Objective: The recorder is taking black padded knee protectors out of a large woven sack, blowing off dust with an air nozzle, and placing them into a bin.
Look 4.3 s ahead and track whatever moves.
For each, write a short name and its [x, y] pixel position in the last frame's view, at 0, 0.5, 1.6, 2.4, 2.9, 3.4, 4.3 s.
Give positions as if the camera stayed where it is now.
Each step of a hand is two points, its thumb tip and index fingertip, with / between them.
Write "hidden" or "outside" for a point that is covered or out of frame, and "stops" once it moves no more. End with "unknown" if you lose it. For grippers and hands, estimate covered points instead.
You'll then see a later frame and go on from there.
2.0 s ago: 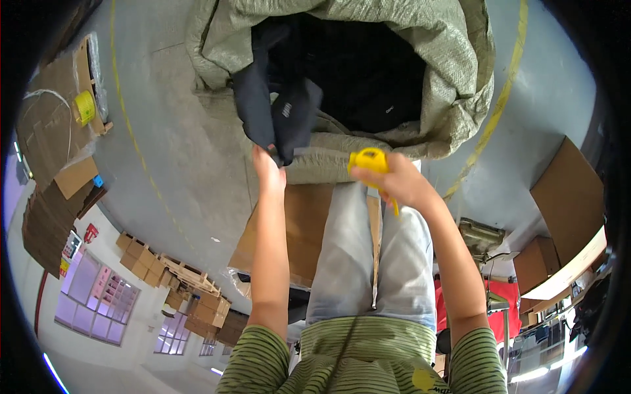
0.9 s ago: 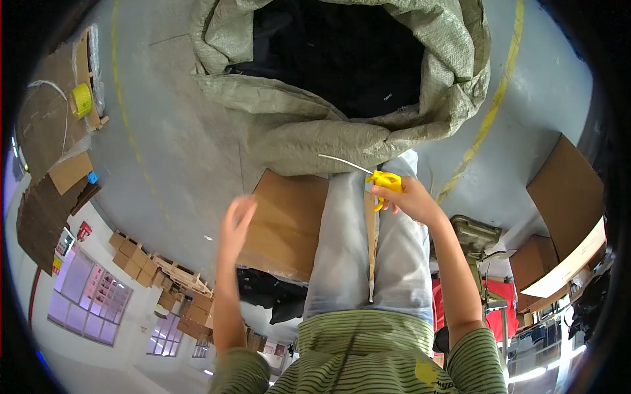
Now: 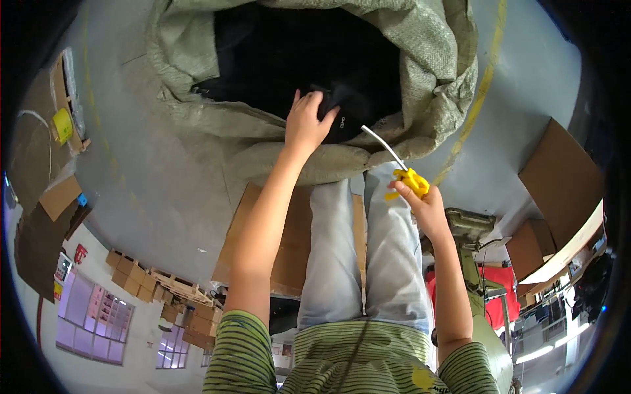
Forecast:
yellow air blow gun: [413, 182] [395, 158] [349, 176] [363, 154] [302, 181] [355, 149] [383, 173]
bunch of black knee protectors: [333, 108] [282, 104] [255, 126] [248, 223] [307, 280] hidden hidden
left hand: [338, 110]/[325, 93] [262, 103]/[250, 105] [227, 154]/[227, 149] [221, 257]/[225, 252] [348, 307]/[351, 302] [293, 311]/[281, 313] [297, 95]/[280, 81]
right hand: [394, 184]/[398, 187] [368, 167]/[380, 181] [331, 191]/[348, 196] [346, 162]/[366, 169] [295, 196]/[316, 187] [339, 161]/[363, 164] [370, 174]/[374, 189]

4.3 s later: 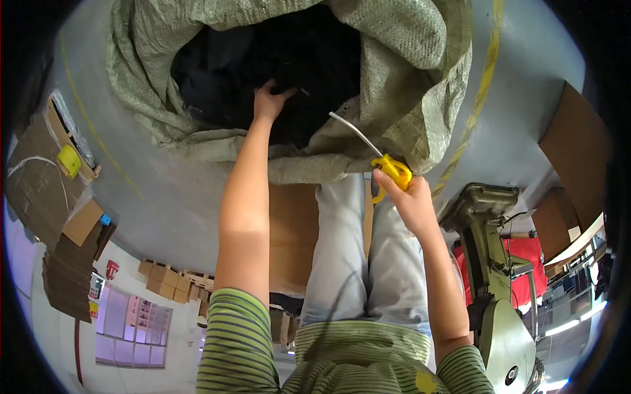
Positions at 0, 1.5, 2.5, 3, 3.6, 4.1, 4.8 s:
yellow air blow gun: [393, 171] [334, 209] [379, 184] [399, 175] [360, 173] [338, 182] [350, 185]
bunch of black knee protectors: [281, 87] [220, 275] hidden hidden hidden hidden hidden
bunch of black knee protectors: hidden hidden hidden hidden [243, 123] [222, 178] [245, 166]
left hand: [295, 90]/[276, 77] [226, 267]/[230, 270] [293, 119]/[280, 93] [284, 109]/[286, 93] [238, 133]/[240, 125] [213, 183]/[234, 167] [233, 176]/[233, 164]
right hand: [378, 174]/[385, 188] [320, 222]/[344, 228] [365, 189]/[373, 201] [383, 179]/[385, 187] [343, 183]/[357, 186] [320, 189]/[344, 190] [330, 208]/[351, 205]

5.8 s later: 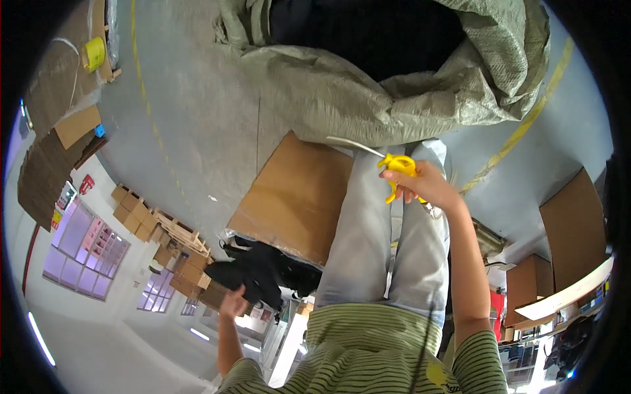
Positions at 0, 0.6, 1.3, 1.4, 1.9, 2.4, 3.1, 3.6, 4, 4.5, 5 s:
yellow air blow gun: [399, 165] [451, 164] [456, 145] [441, 141] [433, 134] [420, 143] [455, 143] [453, 153] [449, 149] [443, 140] [434, 129]
black knee protector: hidden hidden [353, 59] [343, 72] [317, 71] [260, 266] hidden hidden hidden hidden hidden
bunch of black knee protectors: hidden hidden hidden hidden hidden hidden hidden hidden [339, 18] [343, 46] [300, 85]
left hand: [244, 289]/[239, 279] [439, 64]/[412, 48] [371, 44]/[343, 42] [326, 39]/[333, 46] [304, 59]/[320, 73] [257, 273]/[253, 280] [366, 16]/[369, 25] outside outside [328, 39]/[319, 29] [259, 69]/[287, 57]
right hand: [385, 174]/[397, 187] [438, 163]/[441, 176] [437, 146]/[438, 168] [426, 140]/[431, 162] [416, 136]/[427, 157] [404, 146]/[406, 160] [441, 142]/[440, 145] [441, 149]/[440, 153] [436, 146]/[437, 149] [433, 137]/[438, 144] [418, 127]/[430, 141]

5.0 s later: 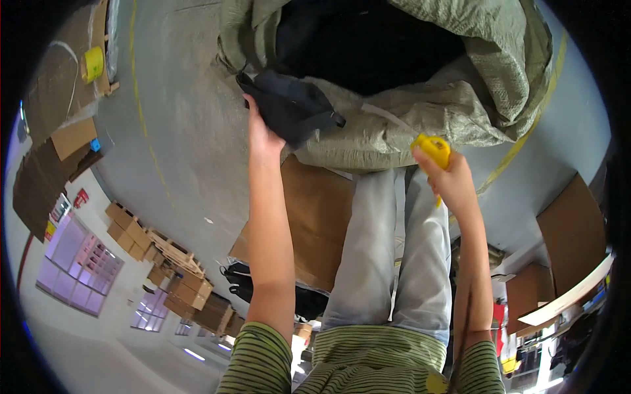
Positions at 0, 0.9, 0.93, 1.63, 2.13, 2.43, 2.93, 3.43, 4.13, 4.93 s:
yellow air blow gun: [434, 150] [314, 191] [313, 191] [363, 168] [442, 167] [475, 185] [470, 198] [459, 184] [442, 161] [435, 159]
bunch of black knee protectors: [291, 106] [260, 274] [263, 277] [263, 277] hidden hidden hidden hidden hidden hidden
bunch of black knee protectors: hidden hidden hidden hidden hidden hidden [376, 33] [377, 74] [352, 67] [321, 96]
left hand: [248, 89]/[278, 76] [285, 277]/[262, 287] [287, 275]/[264, 285] [281, 315]/[278, 320] [315, 99]/[320, 89] [385, 7]/[396, 9] outside [361, 83]/[338, 65] [332, 72]/[327, 72] [314, 87]/[327, 78]
right hand: [419, 149]/[430, 163] [308, 201]/[325, 201] [308, 201]/[326, 201] [350, 175]/[364, 178] [428, 170]/[433, 185] [464, 182]/[457, 187] [460, 194]/[453, 200] [444, 185]/[448, 189] [432, 156]/[439, 166] [425, 158]/[432, 171]

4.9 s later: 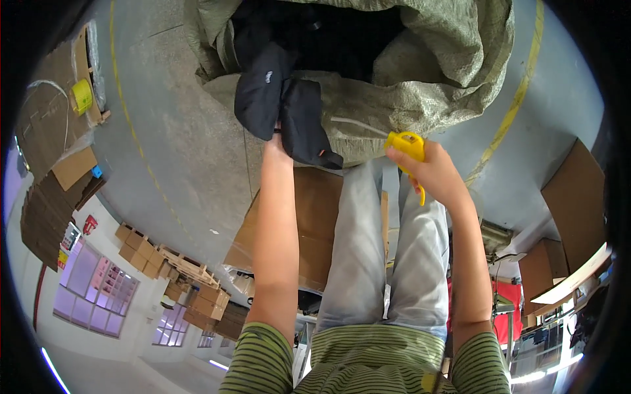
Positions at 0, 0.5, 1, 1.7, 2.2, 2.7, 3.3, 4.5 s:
yellow air blow gun: [407, 147] [426, 142] [417, 148] [367, 165] [363, 152] [429, 148] [435, 158] [373, 182]
bunch of black knee protectors: [281, 101] [292, 80] [307, 76] [253, 287] [256, 306] hidden hidden hidden
bunch of black knee protectors: hidden hidden hidden hidden hidden hidden [348, 46] [264, 158]
left hand: [276, 94]/[290, 82] [282, 89]/[278, 88] [283, 87]/[273, 81] [261, 293]/[266, 283] [262, 278]/[258, 274] [297, 28]/[345, 35] [315, 17]/[332, 5] [263, 173]/[278, 170]
right hand: [394, 147]/[407, 160] [406, 146]/[415, 164] [402, 149]/[411, 164] [349, 173]/[355, 175] [348, 158]/[363, 168] [418, 141]/[409, 160] [417, 152]/[411, 165] [363, 174]/[386, 187]

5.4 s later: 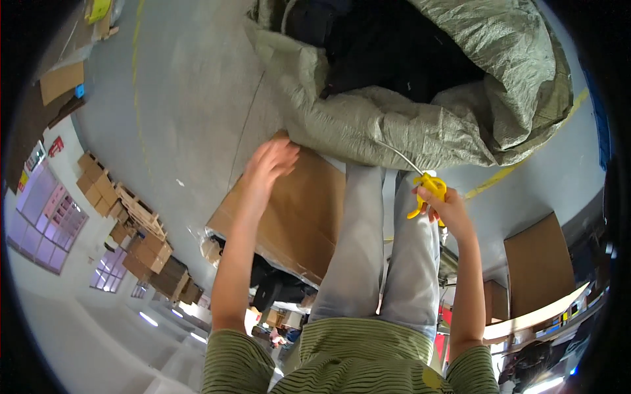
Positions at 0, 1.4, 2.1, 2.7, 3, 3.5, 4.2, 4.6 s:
yellow air blow gun: [432, 187] [429, 173] [446, 202] [440, 198] [440, 203] [439, 180] [441, 170] [449, 156]
black knee protector: hidden [278, 82] [229, 284] hidden hidden hidden hidden hidden
bunch of black knee protectors: hidden hidden hidden hidden [356, 50] [353, 65] [347, 51] [347, 59]
left hand: [274, 150]/[276, 144] [290, 93]/[306, 89] [209, 273]/[221, 265] [352, 99]/[343, 75] [370, 72]/[374, 37] [358, 54]/[332, 35] [327, 39]/[322, 43] [329, 37]/[340, 36]
right hand: [420, 189]/[417, 196] [412, 176]/[413, 195] [435, 205]/[431, 212] [429, 199]/[427, 206] [429, 202]/[424, 201] [427, 177]/[425, 182] [428, 170]/[432, 191] [432, 159]/[431, 177]

